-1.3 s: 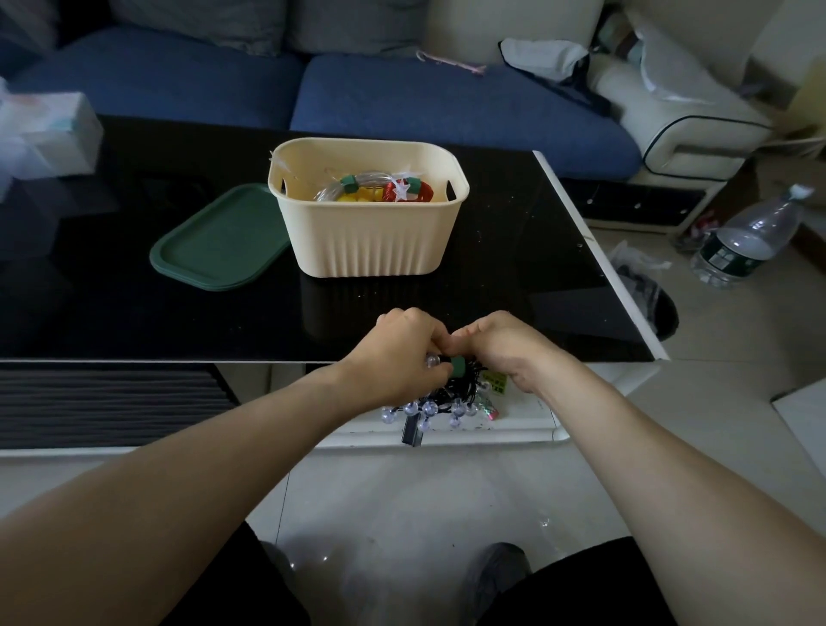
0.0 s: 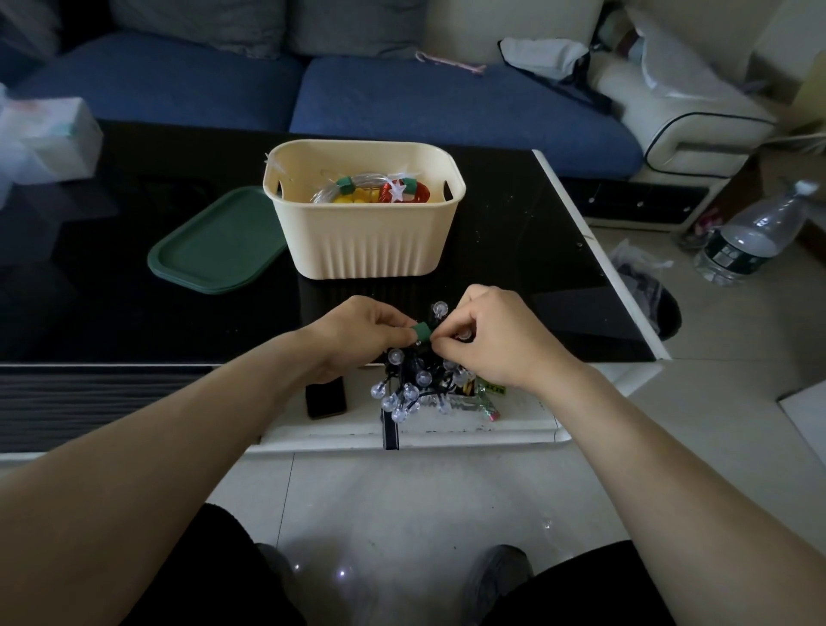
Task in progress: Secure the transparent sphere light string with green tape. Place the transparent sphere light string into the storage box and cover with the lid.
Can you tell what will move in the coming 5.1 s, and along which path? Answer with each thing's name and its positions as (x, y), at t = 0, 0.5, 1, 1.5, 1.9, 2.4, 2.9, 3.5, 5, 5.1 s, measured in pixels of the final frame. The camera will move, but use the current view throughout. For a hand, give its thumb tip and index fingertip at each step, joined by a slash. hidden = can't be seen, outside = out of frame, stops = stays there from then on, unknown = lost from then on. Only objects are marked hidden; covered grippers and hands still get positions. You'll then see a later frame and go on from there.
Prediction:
black light string with clear spheres and green tape: (423, 361) (421, 351) (419, 345) (444, 340) (454, 343) (442, 326) (440, 317) (441, 308) (450, 271) (445, 257)
left hand: (415, 337)/(422, 335) (408, 329)/(413, 328) (410, 324)/(411, 320) (434, 319)/(429, 318) (454, 323)/(442, 322) (439, 305)/(432, 301) (443, 308)/(433, 301) (440, 292)/(437, 303) (420, 260)/(442, 269) (416, 247)/(440, 257)
right hand: (430, 339)/(425, 338) (422, 332)/(427, 335) (421, 325)/(435, 346) (439, 305)/(441, 338) (452, 293)/(446, 320) (450, 295)/(451, 290) (441, 289)/(447, 298) (446, 291)/(451, 289) (508, 308)/(495, 317) (486, 351)/(469, 335)

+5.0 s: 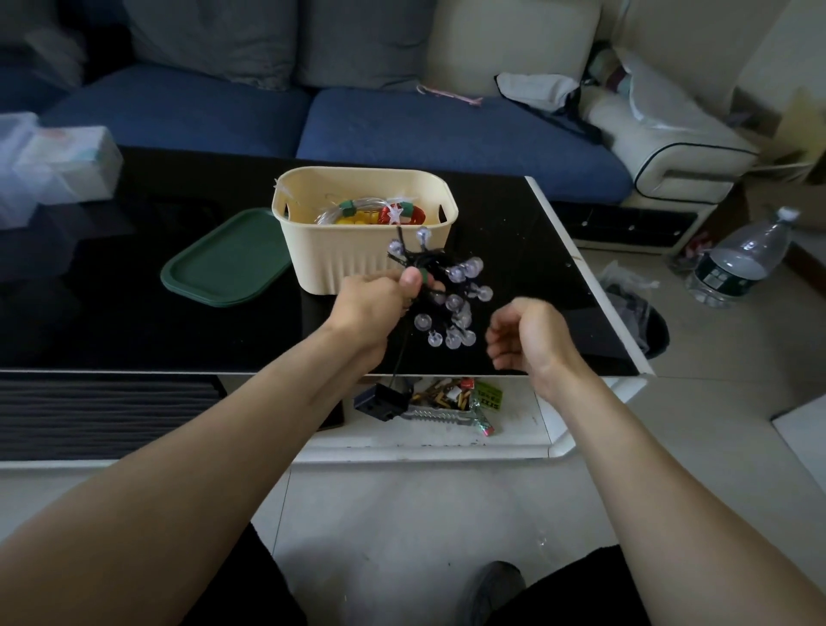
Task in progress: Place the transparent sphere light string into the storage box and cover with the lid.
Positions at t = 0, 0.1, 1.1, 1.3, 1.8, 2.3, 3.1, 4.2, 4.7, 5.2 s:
black light string with clear spheres and green tape: (441, 287) (436, 273) (376, 136) (360, 153) (350, 209) (325, 216) (332, 218) (332, 218) (332, 218) hidden
green plastic lid: (232, 257) (232, 257) (232, 257) (232, 257) (232, 257) (232, 257) (232, 257) (230, 250) (242, 157) (374, 191)
left hand: (414, 276)/(434, 285) (411, 264)/(432, 273) (358, 139)/(354, 162) (344, 144)/(337, 140) (344, 223)/(318, 223) (249, 192)/(248, 197) (282, 252)/(290, 230) (243, 291)/(239, 292) (131, 152)/(142, 150) (317, 225)/(328, 213)
right hand: (496, 321)/(483, 329) (476, 361)/(460, 346) (429, 198)/(466, 191) (386, 154)/(427, 132) (363, 217)/(366, 168) (324, 217)/(333, 193) (334, 234)/(360, 247) (341, 258)/(342, 226) (375, 241)/(390, 201) (417, 234)/(446, 189)

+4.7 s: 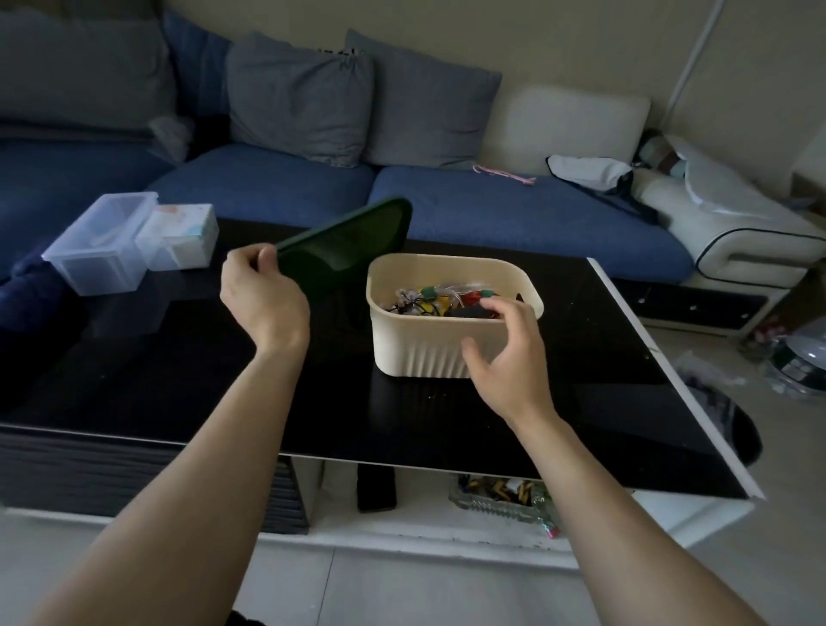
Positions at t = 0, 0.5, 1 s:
green plastic lid: (342, 248) (468, 282) (460, 281)
left hand: (258, 249)/(264, 246) (407, 315)/(419, 304) (390, 295)/(368, 274)
right hand: (464, 336)/(482, 298) (505, 329)/(533, 286) (497, 327)/(518, 293)

